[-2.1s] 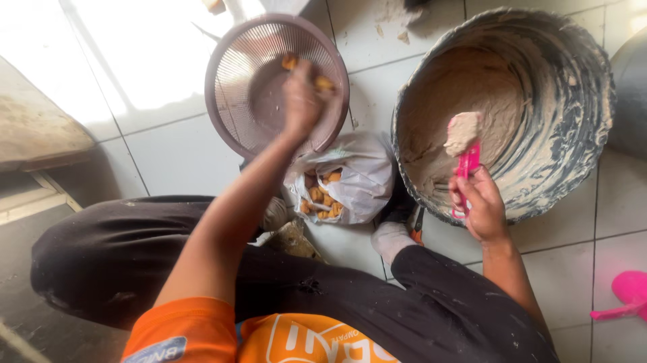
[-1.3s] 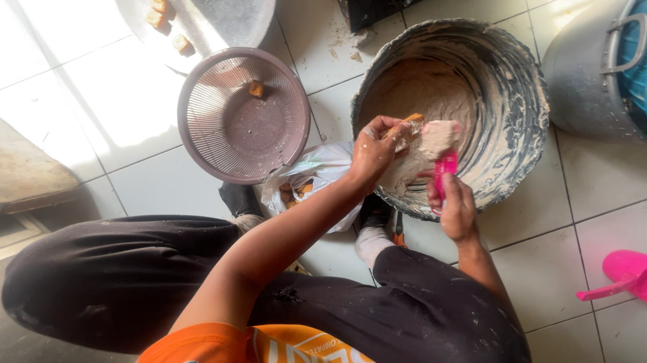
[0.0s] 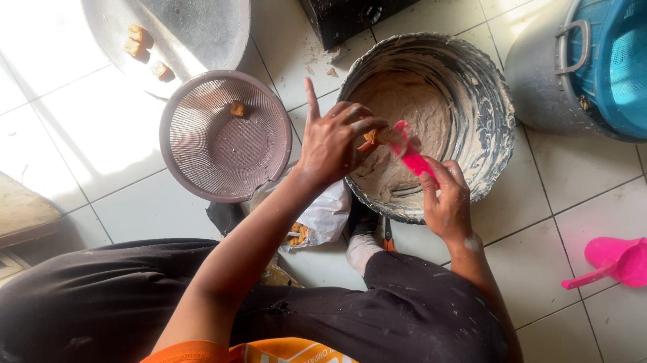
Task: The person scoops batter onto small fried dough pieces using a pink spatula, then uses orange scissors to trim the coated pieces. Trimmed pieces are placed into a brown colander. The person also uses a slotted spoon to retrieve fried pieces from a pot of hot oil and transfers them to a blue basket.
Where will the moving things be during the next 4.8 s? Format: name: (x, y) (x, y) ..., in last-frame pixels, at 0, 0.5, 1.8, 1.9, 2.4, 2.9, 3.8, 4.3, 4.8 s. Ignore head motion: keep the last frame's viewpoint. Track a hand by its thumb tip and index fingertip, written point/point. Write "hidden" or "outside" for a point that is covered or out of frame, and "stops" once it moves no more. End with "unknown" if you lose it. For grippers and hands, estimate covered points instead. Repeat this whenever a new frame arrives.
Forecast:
pink spatula: (412, 157) (416, 154) (404, 169) (407, 165) (420, 165) (402, 170) (413, 168) (394, 165) (397, 160)
fried dough piece: (238, 109) (238, 109) (240, 118) (265, 109) (385, 185) (382, 156) (376, 135) (330, 126) hidden
left hand: (373, 139)/(381, 124) outside (236, 122)/(234, 112) (268, 113)/(265, 106) (384, 181)/(386, 182) (382, 155)/(380, 151) (373, 137)/(390, 108) (333, 134)/(326, 115) outside
right hand: (421, 173)/(423, 158) (422, 174)/(419, 165) (397, 187)/(396, 185) (391, 186)/(393, 185) (396, 187)/(395, 185) (408, 186)/(388, 175) (421, 180)/(422, 164) (404, 184)/(402, 175) (401, 183)/(397, 175)

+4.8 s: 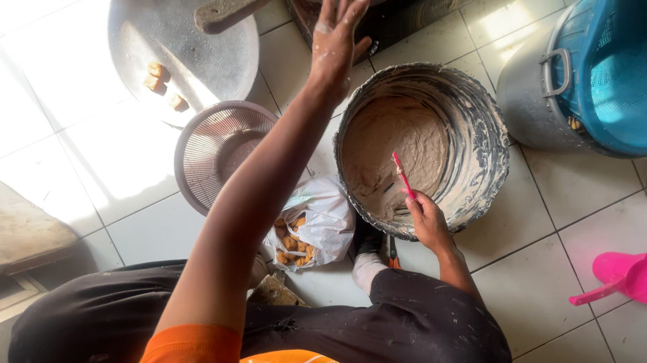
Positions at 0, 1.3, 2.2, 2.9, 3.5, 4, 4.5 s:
pink spatula: (403, 177) (427, 185) (435, 195) (454, 193) (415, 197) (393, 202) (393, 202)
orange scissors: (393, 258) (393, 258) (393, 258) (393, 258) (393, 258) (393, 258) (388, 245)
fried dough piece: hidden hidden (329, 188) (413, 201) (316, 169) (280, 142) (327, 118)
left hand: (356, 15)/outside (282, 177)/(279, 178) (326, 194)/(331, 185) (411, 205)/(412, 200) (320, 170)/(319, 170) (277, 142)/(280, 137) (326, 121)/(329, 113)
right hand: (409, 199)/(404, 192) (436, 199)/(431, 196) (415, 207)/(414, 205) (422, 210)/(423, 202) (439, 211)/(444, 202) (405, 326)/(406, 329) (461, 329)/(464, 334)

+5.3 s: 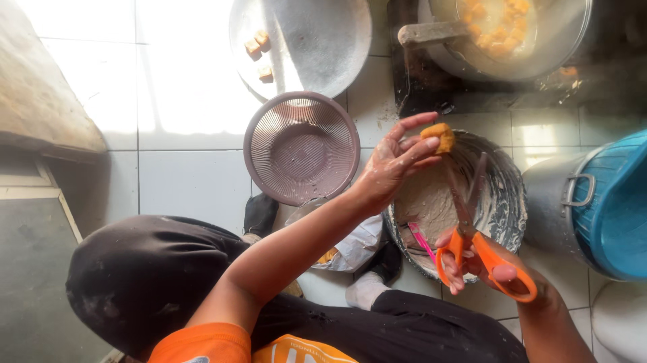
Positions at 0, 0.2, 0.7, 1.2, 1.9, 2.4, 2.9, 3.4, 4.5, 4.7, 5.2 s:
orange scissors: (467, 232) (452, 230) (484, 223) (496, 247) (465, 244) (457, 254) (447, 242) (448, 241) (445, 238) (448, 240) (448, 246)
fried dough piece: (438, 138) (434, 149) (353, 134) (332, 133) (305, 131) stops
fried dough piece: hidden hidden hidden hidden (440, 170) (464, 171) (433, 183) hidden (301, 62) stops
fried dough piece: hidden hidden hidden hidden hidden hidden hidden hidden (408, 194) (448, 149) (481, 186)
left hand: (433, 141)/(436, 115) (429, 151)/(430, 120) (357, 136)/(344, 123) (314, 245)/(316, 232) (429, 180)/(436, 178) (447, 185)/(452, 174) (423, 199)/(427, 193) (333, 100)/(311, 93) (400, 205)/(402, 203) (420, 157)/(433, 153) (444, 201)/(448, 201)
right hand: (512, 267)/(434, 241) (498, 267)/(427, 242) (471, 250)/(463, 237) (483, 288)/(479, 264) (471, 265)/(448, 247) (501, 289)/(429, 265) (445, 269)/(431, 252) (446, 266)/(432, 246) (443, 263)/(426, 242) (470, 270)/(420, 247) (467, 277)/(421, 256)

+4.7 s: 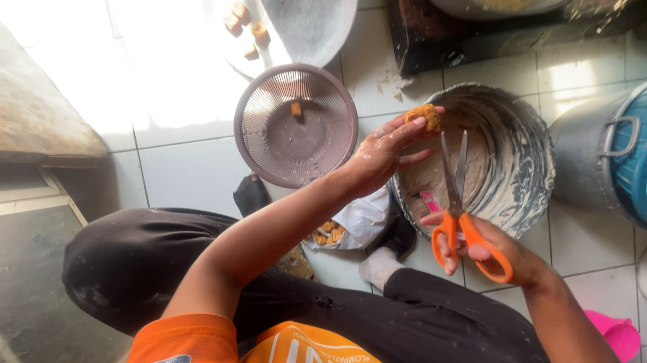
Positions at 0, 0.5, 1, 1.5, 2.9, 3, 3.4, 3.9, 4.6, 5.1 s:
orange scissors: (456, 214) (457, 221) (445, 205) (457, 196) (456, 217) (456, 220) (459, 227) (460, 193) (467, 209) (455, 202)
fried dough piece: (423, 119) (447, 167) (433, 154) hidden (274, 49) stops
fried dough piece: hidden hidden hidden hidden (418, 111) (423, 122) (450, 174) (330, 99) hidden hidden
left hand: (416, 124)/(433, 117) (443, 174)/(451, 171) (423, 154)/(435, 142) (317, 55)/(311, 54) (413, 120)/(419, 110) (419, 130)/(426, 123) (448, 183)/(445, 181) (336, 97)/(337, 101) (327, 215)/(335, 206) (338, 214)/(335, 196)
right hand: (477, 249)/(424, 224) (474, 257)/(426, 234) (436, 231)/(422, 217) (450, 215)/(433, 205) (489, 256)/(417, 227) (494, 258)/(415, 231) (486, 269)/(422, 239) (450, 217)/(433, 205) (458, 236)/(442, 223) (450, 229)/(432, 218)

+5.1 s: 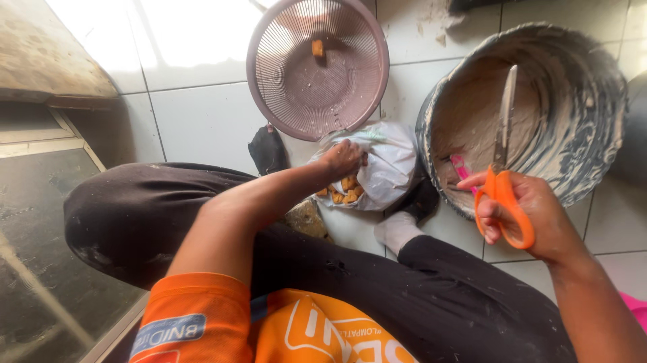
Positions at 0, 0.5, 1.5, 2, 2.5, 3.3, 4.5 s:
orange scissors: (498, 171) (456, 146) (468, 135) (497, 146) (498, 157) (479, 185) (508, 145)
fried dough piece: hidden (422, 25) (391, 44) hidden hidden outside outside
left hand: (358, 171)/(357, 152) (409, 25)/(426, 10) (394, 44)/(394, 33) (354, 169)/(356, 169) (337, 183)/(345, 172) (441, 77)/(452, 47) (364, 48)/(366, 7)
right hand: (487, 202)/(466, 186) (489, 184)/(420, 168) (453, 166)/(441, 156) (481, 183)/(467, 169) (483, 189)/(467, 178) (522, 234)/(435, 201) (489, 171)/(473, 165)

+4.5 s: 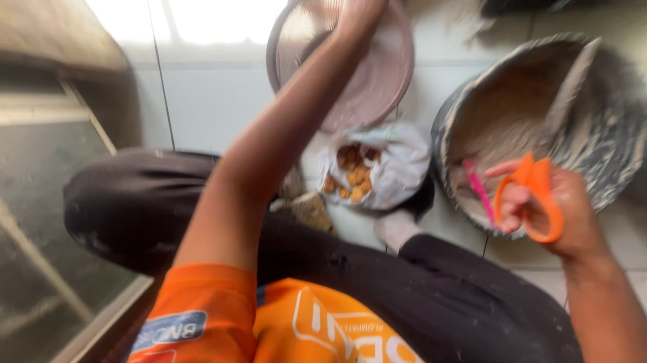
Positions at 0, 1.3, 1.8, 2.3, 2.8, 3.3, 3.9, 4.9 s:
orange scissors: (538, 159) (507, 176) (508, 201) (494, 172) (501, 171) (509, 175) (513, 176) (519, 178)
fried dough piece: hidden (446, 145) (533, 94) (435, 82) (318, 63) stops
left hand: (392, 43)/outside (430, 139)/(430, 143) (498, 100)/(506, 57) (421, 84)/(419, 65) (362, 182)/(369, 181) (351, 165)/(361, 146) (343, 152)/(349, 141) (382, 171)/(382, 159)
right hand: (515, 184)/(497, 176) (495, 212)/(471, 190) (552, 257)/(456, 210) (478, 199)/(467, 188) (482, 203)/(469, 187) (487, 206)/(474, 190) (493, 207)/(477, 190) (502, 211)/(484, 190)

